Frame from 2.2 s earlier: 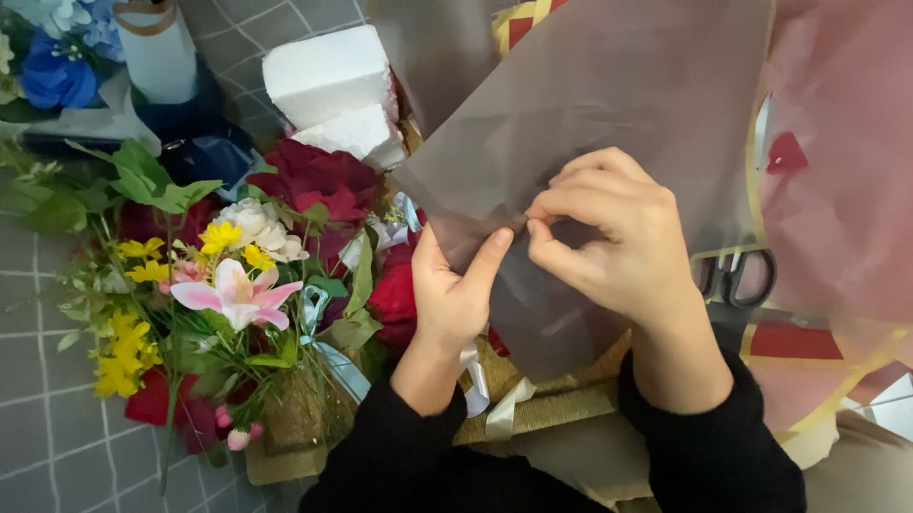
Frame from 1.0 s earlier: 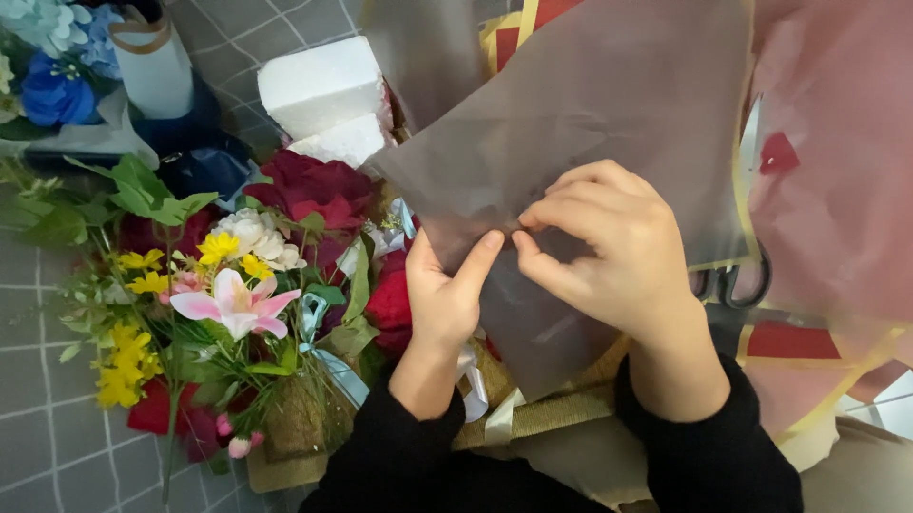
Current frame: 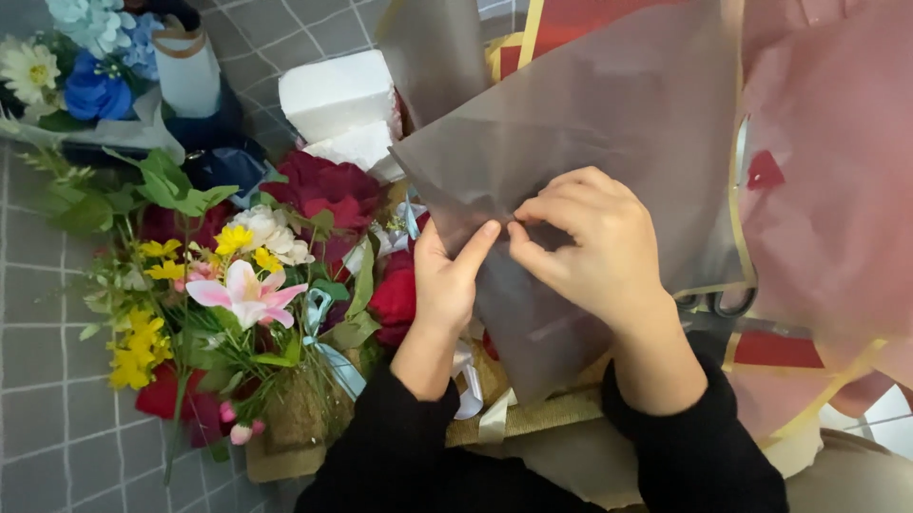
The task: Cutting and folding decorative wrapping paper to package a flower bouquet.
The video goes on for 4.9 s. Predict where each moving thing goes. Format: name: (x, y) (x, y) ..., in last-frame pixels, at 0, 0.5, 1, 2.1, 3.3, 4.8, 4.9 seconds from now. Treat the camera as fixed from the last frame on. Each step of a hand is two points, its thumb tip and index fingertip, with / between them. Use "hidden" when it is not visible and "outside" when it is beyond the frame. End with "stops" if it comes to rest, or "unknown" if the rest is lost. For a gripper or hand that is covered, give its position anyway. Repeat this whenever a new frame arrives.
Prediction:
translucent grey wrapping sheet with gold border: (578, 168) (581, 166) (577, 162) (582, 162) (571, 164) (519, 172) (512, 172)
left hand: (489, 232)/(479, 209) (488, 242)/(480, 223) (487, 246)/(481, 224) (495, 251)/(476, 225) (494, 253)/(472, 230) (406, 230)/(384, 205) (400, 227)/(379, 204)
right hand: (523, 232)/(523, 218) (525, 232)/(519, 223) (523, 239)/(518, 226) (517, 227)/(515, 223) (520, 240)/(516, 229) (911, 150)/outside outside

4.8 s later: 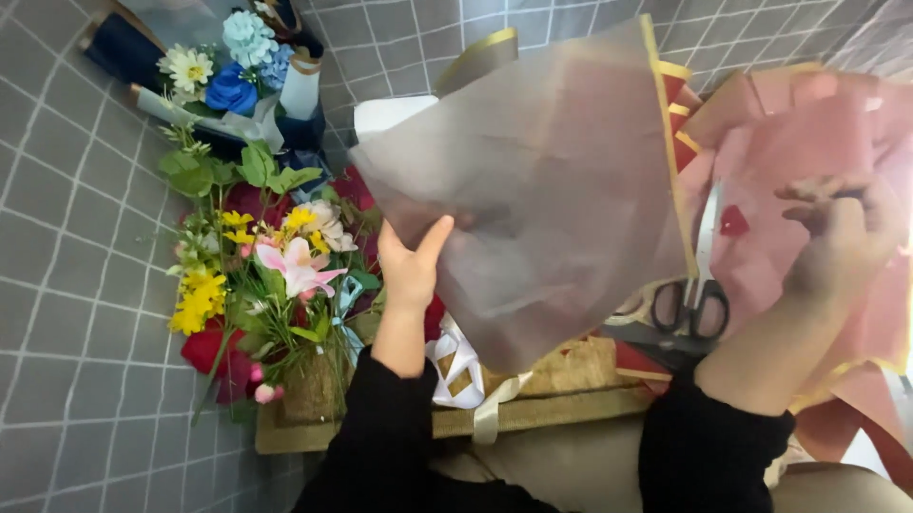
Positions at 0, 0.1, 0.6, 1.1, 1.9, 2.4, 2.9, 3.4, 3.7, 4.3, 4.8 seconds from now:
translucent grey wrapping sheet with gold border: (535, 192) (529, 193) (539, 201) (520, 185) (513, 195) (492, 205) (503, 206) (506, 201) (517, 200) (520, 204) (534, 199)
left hand: (445, 227)/(430, 207) (441, 224)/(427, 206) (442, 219)/(404, 197) (431, 179)/(377, 152) (548, 228)/(525, 217) (631, 223)/(639, 213) (701, 344)/(706, 355) (671, 318)/(691, 322) (681, 341)/(699, 346) (672, 326)/(696, 328) (655, 331)/(678, 312)
right hand: (825, 207)/(824, 190) (845, 217)/(839, 202) (874, 219)/(841, 207) (818, 239)/(815, 222) (655, 244)/(650, 239) (644, 254)/(638, 244) (644, 240)/(653, 190) (655, 254)/(644, 213) (670, 253)/(672, 216) (670, 254)/(664, 224) (680, 286)/(677, 248)

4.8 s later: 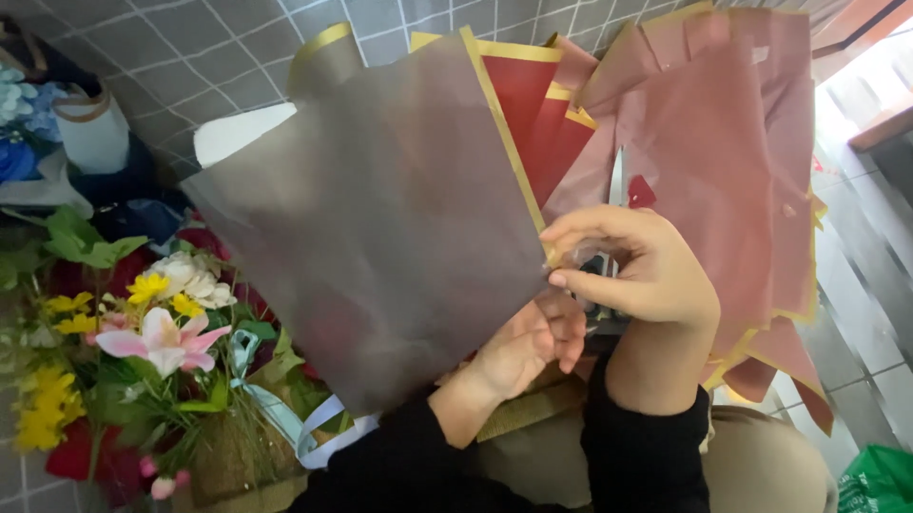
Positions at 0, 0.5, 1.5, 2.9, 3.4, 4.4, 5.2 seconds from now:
translucent grey wrapping sheet with gold border: (382, 217) (484, 210) (460, 162) (439, 141) (425, 149) (432, 150) (435, 134)
left hand: (551, 326)/(575, 297) (615, 291)/(576, 299) (548, 270)/(524, 239) (550, 274)/(511, 245) (563, 272)/(524, 249) (528, 274)/(510, 246) (538, 269)/(515, 247)
right hand: (559, 283)/(547, 244) (653, 314)/(664, 247) (612, 249)/(617, 234) (567, 256)/(566, 254) (577, 255)/(576, 264) (773, 205)/(770, 195) (729, 223)/(713, 198)

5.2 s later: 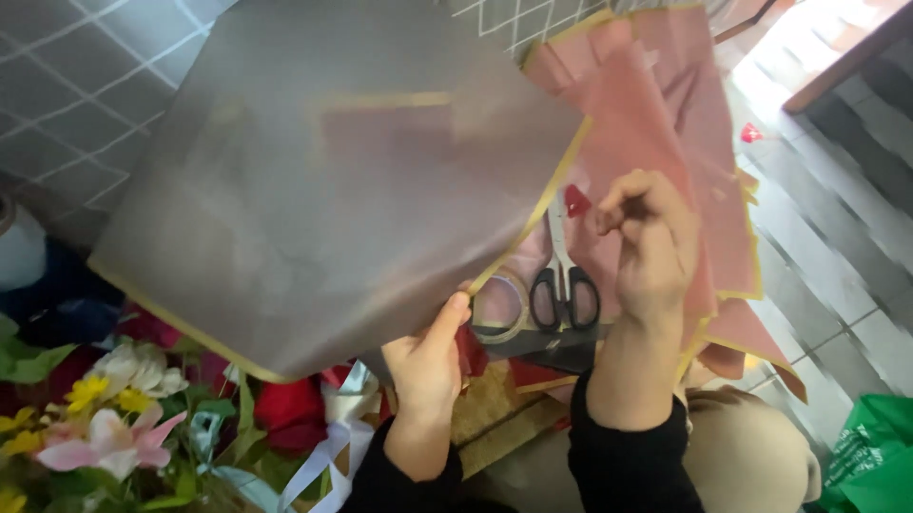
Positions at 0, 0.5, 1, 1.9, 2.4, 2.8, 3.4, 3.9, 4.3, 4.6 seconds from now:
translucent grey wrapping sheet with gold border: (335, 182) (336, 180) (340, 180) (344, 188) (338, 182) (338, 174) (382, 164) (372, 292) (340, 294) (341, 263)
left hand: (464, 295)/(439, 278) (470, 291)/(445, 280) (466, 291)/(444, 276) (460, 289)/(439, 273) (452, 281)/(426, 269) (444, 277)/(419, 265) (393, 398)/(387, 315) (243, 380)/(226, 327) (215, 379)/(204, 361) (207, 400)/(193, 388)
right hand: (625, 224)/(607, 202) (658, 181)/(632, 195) (626, 174)/(643, 132) (600, 165)/(590, 159) (582, 187)/(576, 154) (668, 221)/(671, 212) (508, 209)/(529, 143) (490, 245)/(476, 180) (472, 233)/(465, 179) (511, 214)/(518, 159)

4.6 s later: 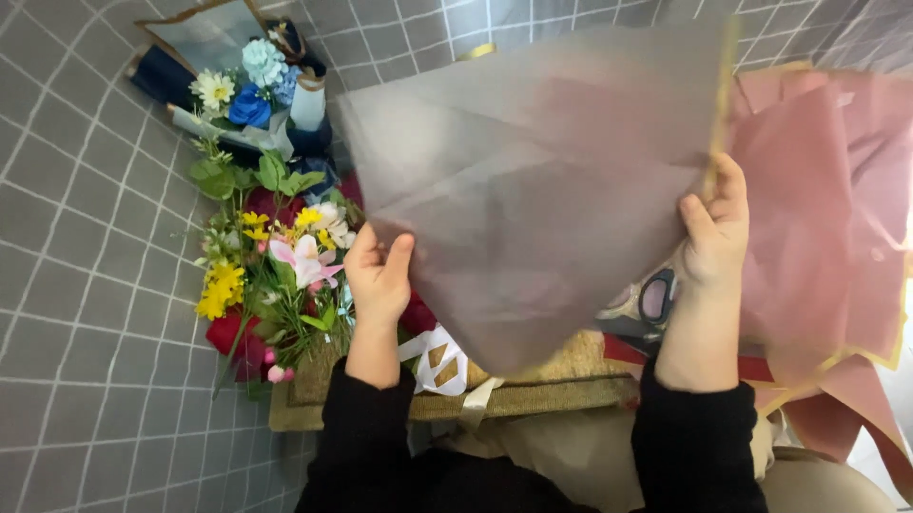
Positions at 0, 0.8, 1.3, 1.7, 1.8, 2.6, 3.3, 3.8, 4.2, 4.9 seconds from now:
translucent grey wrapping sheet with gold border: (535, 185) (621, 221) (677, 244) (551, 225) (569, 202) (549, 205) (556, 232) (560, 232) (558, 227) (556, 225)
left hand: (413, 237)/(407, 227) (545, 210)/(538, 199) (599, 225)/(561, 190) (524, 221)/(528, 202) (471, 238)/(521, 209) (489, 198)/(481, 167) (515, 219)/(506, 212) (497, 224)/(503, 215) (494, 217)/(507, 208) (494, 223)/(498, 212)
right hand: (676, 203)/(703, 160) (669, 196)/(664, 186) (628, 200)/(628, 191) (610, 206)/(613, 198) (646, 201)/(656, 192) (620, 221)/(640, 185) (624, 217)/(628, 214) (634, 210)/(637, 214) (628, 211)/(631, 218) (632, 208)/(629, 218)

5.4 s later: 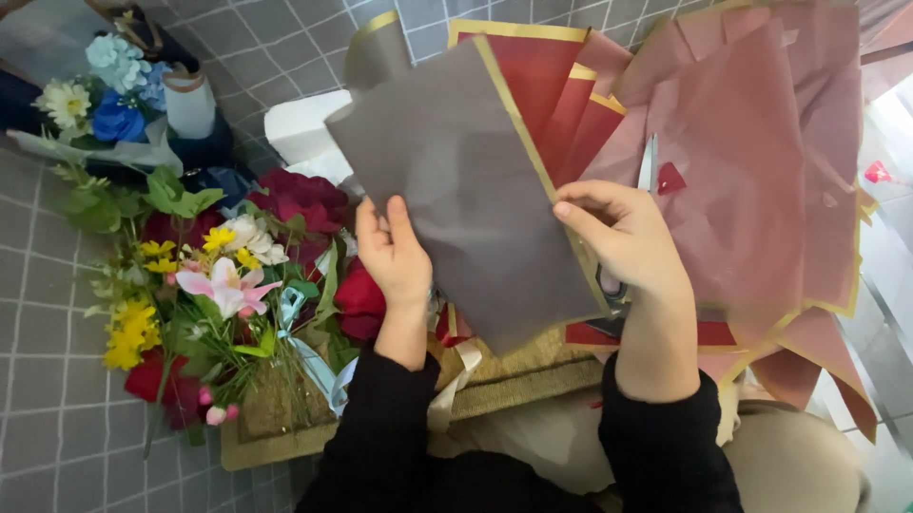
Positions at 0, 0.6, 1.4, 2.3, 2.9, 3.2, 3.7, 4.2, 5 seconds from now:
translucent grey wrapping sheet with gold border: (464, 200) (440, 206) (452, 230) (455, 234) (530, 91) (580, 113) (552, 132) (539, 135) (481, 124)
left hand: (396, 201)/(397, 188) (368, 231)/(365, 211) (421, 267)/(413, 252) (425, 285)/(424, 290) (472, 190)/(482, 220) (518, 198)/(530, 225) (505, 221)/(513, 224) (508, 232)/(512, 235) (466, 213)/(462, 209)
right hand: (565, 206)/(555, 204) (555, 235)/(545, 230) (559, 239)/(553, 224) (577, 212)/(586, 186) (540, 250)/(527, 235) (540, 207)/(527, 203) (537, 213)/(520, 254) (629, 184)/(593, 189) (750, 195)/(654, 183)

